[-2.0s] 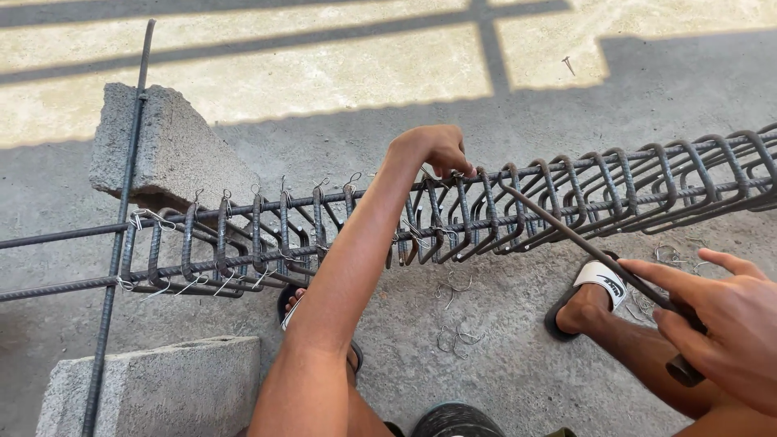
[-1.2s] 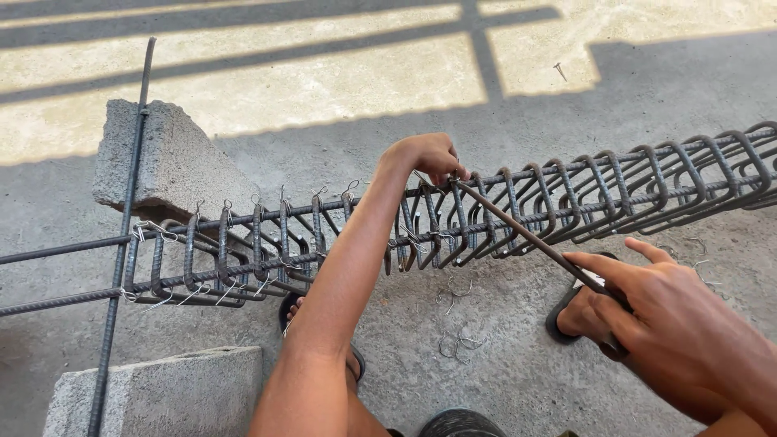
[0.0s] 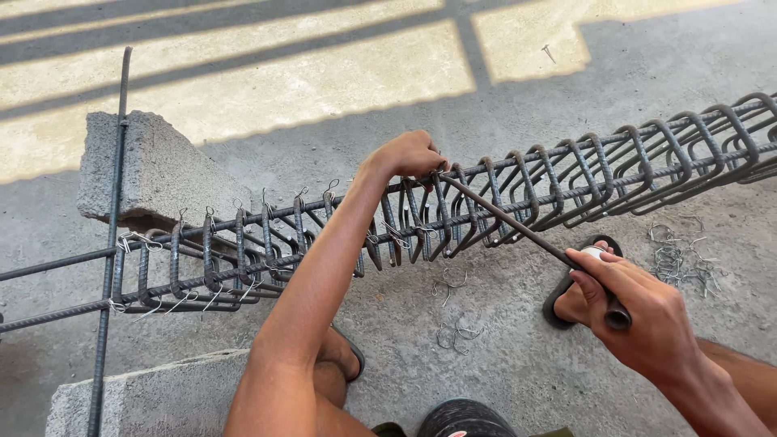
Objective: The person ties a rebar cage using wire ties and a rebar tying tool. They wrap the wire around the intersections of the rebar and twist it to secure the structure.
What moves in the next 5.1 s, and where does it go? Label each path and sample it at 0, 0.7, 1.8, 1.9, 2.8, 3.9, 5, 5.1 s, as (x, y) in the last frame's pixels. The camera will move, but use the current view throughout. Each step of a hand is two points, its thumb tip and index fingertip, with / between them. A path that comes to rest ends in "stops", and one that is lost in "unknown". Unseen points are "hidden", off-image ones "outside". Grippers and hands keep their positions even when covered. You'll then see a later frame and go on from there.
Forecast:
T-handled metal rebar tying hook: (529, 234) (509, 248) (490, 263) (494, 259) (511, 247) (518, 261) (442, 246) (439, 247)
thin silver wire tie: (436, 175) (436, 176) (436, 173) (437, 175) (444, 168) (452, 170) (428, 166) (428, 166)
left hand: (450, 166)/(431, 179) (437, 167)/(432, 175) (436, 162)/(429, 171) (435, 164)/(428, 174) (437, 151)/(437, 160) (437, 166)/(436, 156) (379, 121)/(384, 127) (376, 121)/(381, 127)
right hand: (579, 285)/(573, 258) (562, 289)/(544, 281) (530, 317)/(511, 307) (539, 311)/(520, 304) (574, 300)/(547, 286) (583, 327)/(558, 310) (461, 308)/(463, 282) (455, 310)/(458, 284)

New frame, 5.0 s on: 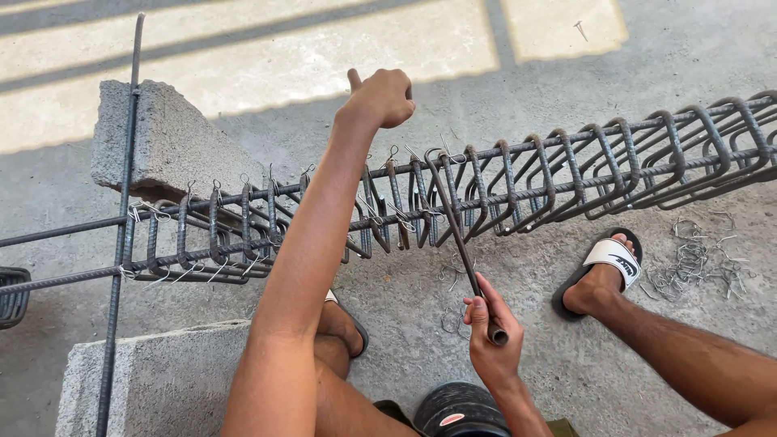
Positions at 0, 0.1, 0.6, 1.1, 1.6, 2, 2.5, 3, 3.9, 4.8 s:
T-handled metal rebar tying hook: (459, 239) (455, 240) (462, 232) (488, 233) (513, 227) (606, 218) (595, 183) (573, 160) (583, 153) (579, 175)
thin silver wire tie: hidden hidden hidden hidden hidden hidden hidden hidden (462, 274) (496, 354)
left hand: (400, 104)/(406, 111) (398, 104)/(402, 111) (383, 105)/(392, 113) (385, 104)/(390, 113) (403, 85)/(404, 96) (529, 330)/(525, 328) (531, 314)/(538, 319) (470, 310)/(467, 304) (459, 278)/(453, 272) (498, 349)/(487, 344)
right hand: (474, 305)/(478, 278) (467, 306)/(473, 279) (473, 300)/(479, 272) (493, 298)/(501, 272) (520, 294)/(530, 266) (655, 298)/(658, 258) (611, 260)/(623, 205) (565, 239)/(594, 192) (567, 241)/(589, 177) (572, 250)/(573, 210)

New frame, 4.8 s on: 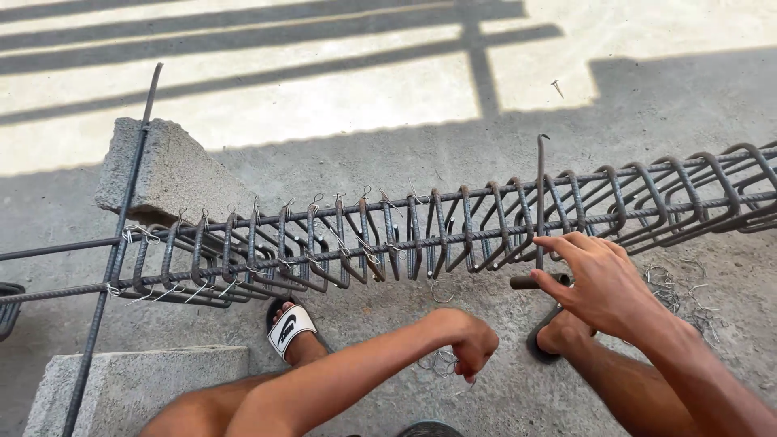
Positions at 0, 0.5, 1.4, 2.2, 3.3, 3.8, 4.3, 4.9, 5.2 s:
T-handled metal rebar tying hook: (540, 209) (531, 194) stops
thin silver wire tie: (465, 384) (471, 250) (451, 284) (463, 282) (457, 313) (467, 334) (469, 339) (453, 300) (454, 306)
left hand: (466, 379)/(457, 373) (467, 249)/(457, 250) (434, 269)/(449, 305) (443, 268)/(448, 299) (441, 310)/(434, 332) (427, 337)/(437, 339) (448, 334)/(441, 335) (440, 300)/(421, 314) (427, 311)/(423, 317)
right hand: (535, 281)/(537, 242) (495, 272)/(484, 262) (469, 283)/(480, 326) (485, 283)/(495, 316) (469, 303)/(460, 346) (475, 339)/(495, 375) (475, 344)/(492, 375) (464, 306)/(490, 327) (465, 312)/(491, 334)

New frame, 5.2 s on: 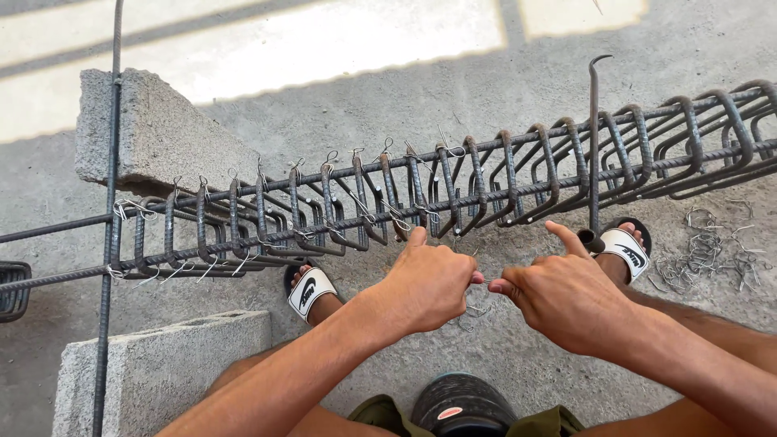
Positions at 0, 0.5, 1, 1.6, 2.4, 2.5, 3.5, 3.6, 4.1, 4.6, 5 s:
thin silver wire tie: (486, 283) (478, 291) (490, 267) (494, 256) (508, 268) (505, 269) (477, 273) (480, 270) (481, 279) (497, 277) (493, 267)
left hand: (457, 289)/(453, 295) (470, 278)/(450, 312) (482, 256)/(470, 302) (486, 252)/(485, 304) (492, 250)/(466, 305) (487, 250)/(462, 303) (462, 260)/(452, 322) (462, 255)/(459, 317) (470, 258)/(462, 282) (483, 252)/(496, 262) (473, 230)/(498, 254)
right hand: (499, 289)/(526, 311) (502, 305)/(514, 301) (504, 267)/(506, 264) (514, 261)/(520, 263) (543, 272)/(525, 253) (550, 269)/(523, 252) (541, 277)/(508, 269) (548, 275)/(513, 264) (527, 319)/(500, 290) (511, 313)/(488, 317) (513, 310)/(479, 298)

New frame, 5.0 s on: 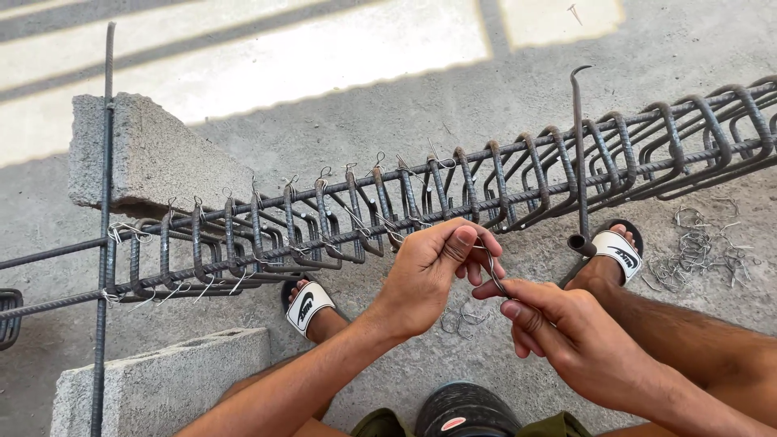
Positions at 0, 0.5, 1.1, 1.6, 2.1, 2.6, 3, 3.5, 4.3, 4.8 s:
thin silver wire tie: (492, 267) (496, 254) (519, 244) (511, 234) (494, 211) (471, 253) (470, 238) (458, 228) (450, 232) (449, 230)
left hand: (471, 231)/(497, 254) (481, 228)/(496, 250) (503, 247)/(485, 269) (488, 225)/(475, 246) (461, 190)/(451, 230) (425, 174)/(422, 182) (423, 173)/(419, 172) (425, 192)/(423, 188) (420, 208)/(412, 194) (408, 200)/(403, 192)
right hand: (514, 310)/(480, 299) (526, 292)/(498, 289) (542, 260)/(537, 267) (536, 265)/(532, 253) (546, 260)/(529, 224) (502, 276)/(504, 285) (493, 269)/(489, 279) (473, 243)/(462, 242) (460, 234)/(457, 248) (456, 230)/(456, 252)

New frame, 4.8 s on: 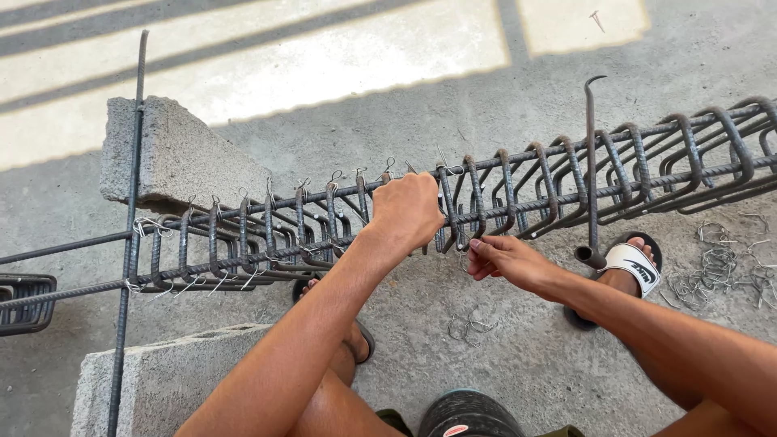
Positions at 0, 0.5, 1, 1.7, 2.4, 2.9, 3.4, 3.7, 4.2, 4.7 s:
thin silver wire tie: (464, 240) (464, 238) (465, 245) (460, 242) (461, 241) (463, 240) (463, 235) (459, 231) (471, 219) (456, 223)
left hand: (422, 210)/(418, 202) (426, 206)/(421, 199) (432, 222)/(433, 203) (423, 214)/(427, 212) (424, 217)/(424, 208) (424, 219)/(424, 214) (441, 237)/(431, 236) (443, 242)/(431, 240) (457, 224)/(435, 239) (456, 217)/(429, 221)
right hand: (471, 240)/(470, 263) (474, 244)/(475, 266) (472, 244)/(474, 266) (470, 243)/(475, 265) (469, 247)/(463, 229) (468, 237)/(471, 234) (470, 230)/(474, 229) (467, 223)/(470, 220) (464, 219)/(464, 221) (451, 240)/(459, 242)

